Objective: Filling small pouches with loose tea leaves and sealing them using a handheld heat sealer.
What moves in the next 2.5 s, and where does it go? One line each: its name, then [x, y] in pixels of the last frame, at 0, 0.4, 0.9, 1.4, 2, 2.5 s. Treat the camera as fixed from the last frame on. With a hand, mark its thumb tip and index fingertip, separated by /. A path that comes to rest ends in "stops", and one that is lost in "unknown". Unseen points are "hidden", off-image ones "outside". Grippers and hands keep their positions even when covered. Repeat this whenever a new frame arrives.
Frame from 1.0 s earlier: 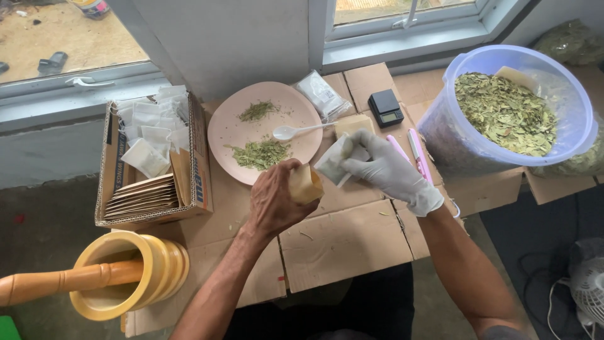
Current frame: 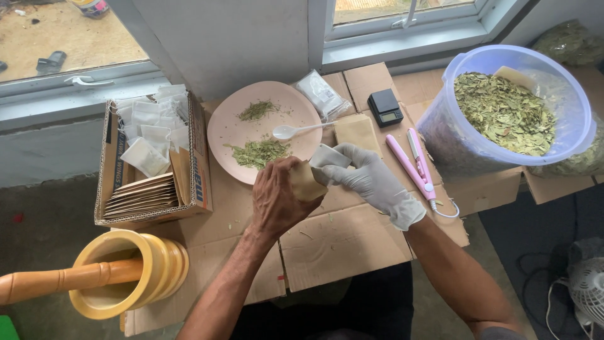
filled white tea bag: [327, 161] [324, 163] [324, 161] [321, 167] [317, 164] [312, 168]
left hand: [322, 194]/[297, 163] [325, 194]/[297, 162] [326, 189]/[295, 160] [320, 196]/[296, 161] [321, 187]/[290, 158] [318, 180]/[287, 161]
right hand: [324, 173]/[325, 162] [320, 173]/[320, 160] [321, 169]/[320, 162] [321, 188]/[319, 172] [316, 180]/[321, 168] [314, 177]/[319, 183]

